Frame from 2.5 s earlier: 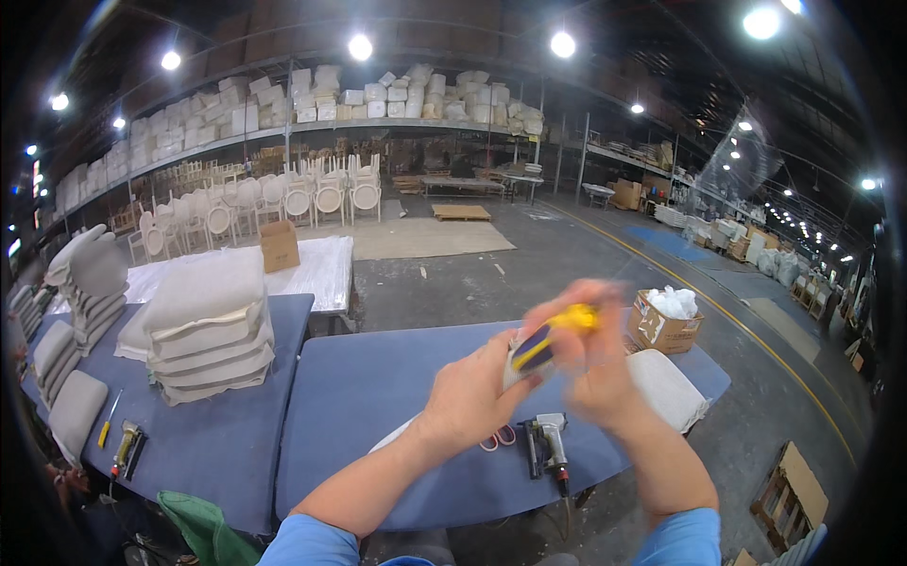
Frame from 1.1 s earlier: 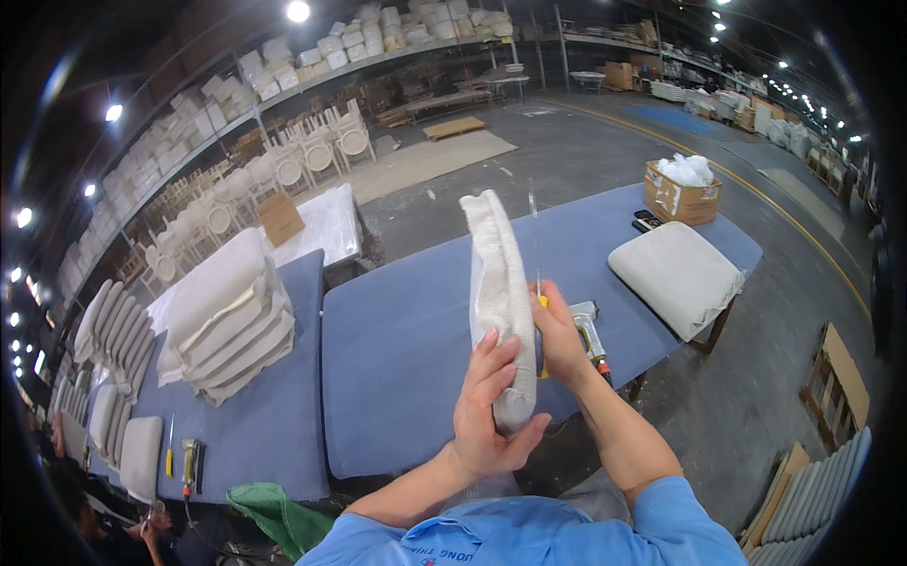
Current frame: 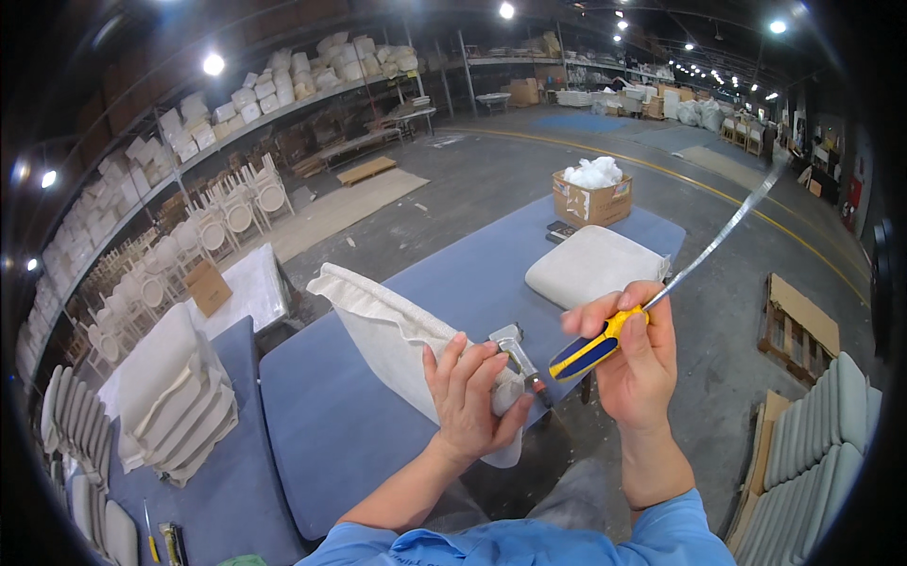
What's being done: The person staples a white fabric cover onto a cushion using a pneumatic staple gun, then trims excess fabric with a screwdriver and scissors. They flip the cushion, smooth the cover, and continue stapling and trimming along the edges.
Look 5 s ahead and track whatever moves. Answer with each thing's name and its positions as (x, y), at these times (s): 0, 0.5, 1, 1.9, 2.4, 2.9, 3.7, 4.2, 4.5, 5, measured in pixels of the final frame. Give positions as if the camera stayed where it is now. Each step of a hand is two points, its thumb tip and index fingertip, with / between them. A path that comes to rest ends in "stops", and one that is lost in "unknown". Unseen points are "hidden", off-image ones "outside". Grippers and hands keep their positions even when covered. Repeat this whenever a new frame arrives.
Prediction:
yellow and blue handled screwdriver: (635, 314) (701, 315) (660, 313) (593, 350) (662, 343) (678, 306) (581, 319) (567, 321) (559, 328) (559, 328)
left hand: (525, 393)/(498, 355) (522, 401)/(496, 367) (532, 393)/(504, 356) (532, 390)/(506, 352) (540, 386)/(515, 347) (545, 383)/(522, 343) (510, 409)/(507, 383) (477, 405)/(477, 393) (476, 423)/(477, 411) (481, 410)/(485, 400)
right hand: (649, 308)/(623, 302) (679, 296)/(652, 337) (642, 304)/(629, 339) (596, 343)/(592, 366) (669, 349)/(661, 362) (675, 287)/(661, 322) (579, 297)/(579, 322) (565, 340)/(573, 326) (475, 353)/(474, 343) (449, 375)/(459, 361)

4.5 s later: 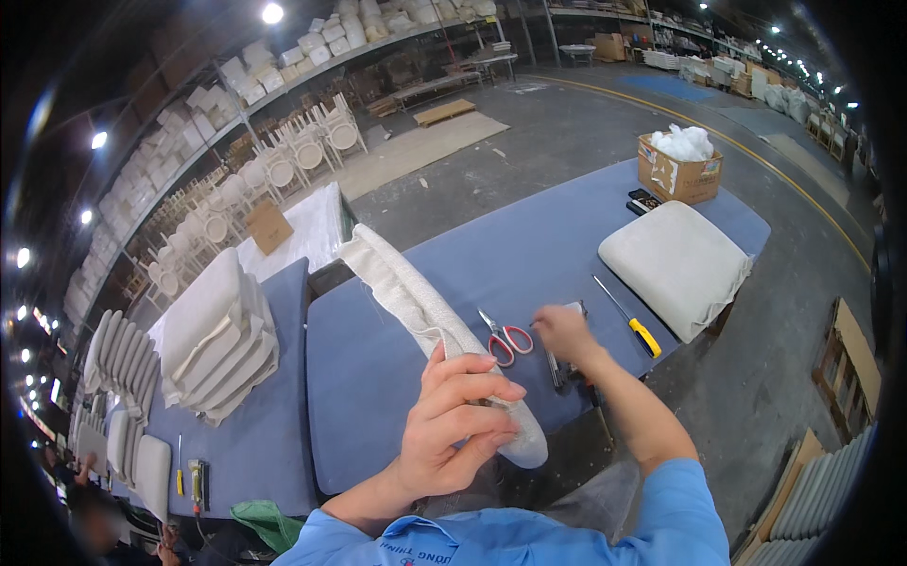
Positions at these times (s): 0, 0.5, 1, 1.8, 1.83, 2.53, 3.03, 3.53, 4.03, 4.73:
white fabric-covered cushion: (437, 330) (437, 332) (442, 331) (446, 327) (446, 327) (443, 326) (436, 340) (441, 355) (422, 332) (362, 369)
red and white handled scissors: (500, 335) (504, 327) (645, 353) (623, 454) (623, 454) (628, 439) (682, 386) (558, 406) (479, 383) (477, 356)
left hand: (506, 438)/(509, 428) (514, 427)/(521, 421) (518, 417)/(523, 408) (529, 409)/(532, 403) (530, 409)/(532, 403) (529, 404)/(530, 405) (509, 419)/(520, 404) (518, 452)/(508, 419) (451, 413)/(437, 386) (297, 441)/(336, 434)
right hand: (538, 326)/(539, 313) (507, 344)/(521, 329) (626, 354)/(643, 317) (663, 441)/(685, 391) (664, 440)/(685, 390) (667, 437)/(691, 399) (666, 401)/(693, 374) (542, 419)/(552, 417) (466, 389)/(473, 390) (513, 327)/(520, 321)

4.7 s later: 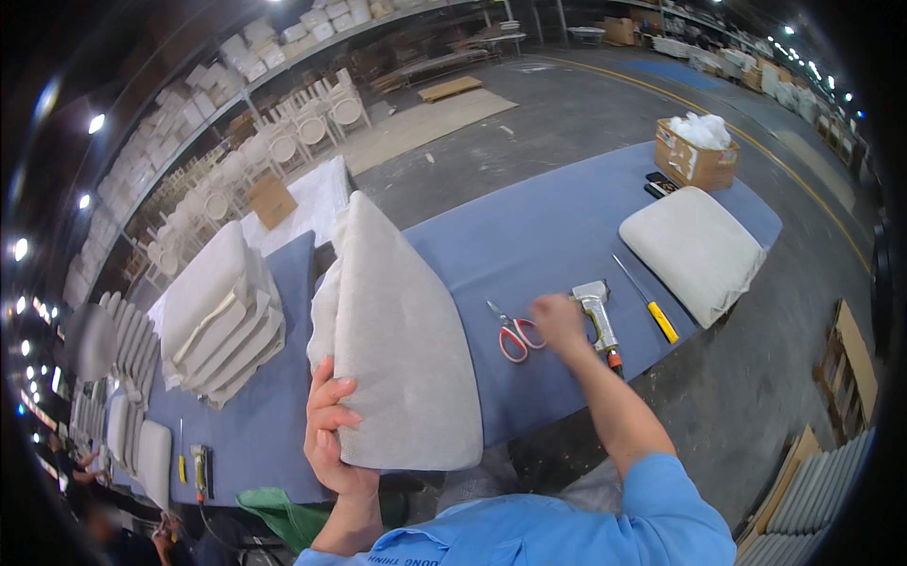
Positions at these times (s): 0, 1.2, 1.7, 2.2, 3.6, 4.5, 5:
white fabric-covered cushion: (397, 347) (444, 319) (448, 318) (457, 306) (405, 330) (418, 322) (438, 305)
yellow and blue handled screwdriver: (649, 301) (652, 509) (623, 495) (800, 421) (613, 272) (602, 378) (537, 360)
left hand: (322, 431)/(365, 420) (527, 403)/(520, 368) (525, 403)/(516, 365) (530, 402)/(466, 324) (420, 411)/(352, 320) (434, 413)/(392, 359) (430, 416)/(389, 361)
right hand: (543, 302)/(550, 296) (674, 482)/(697, 428) (649, 479)/(667, 423) (667, 383)/(675, 328) (603, 259)/(593, 249) (539, 411)/(544, 371) (531, 371)/(543, 339)

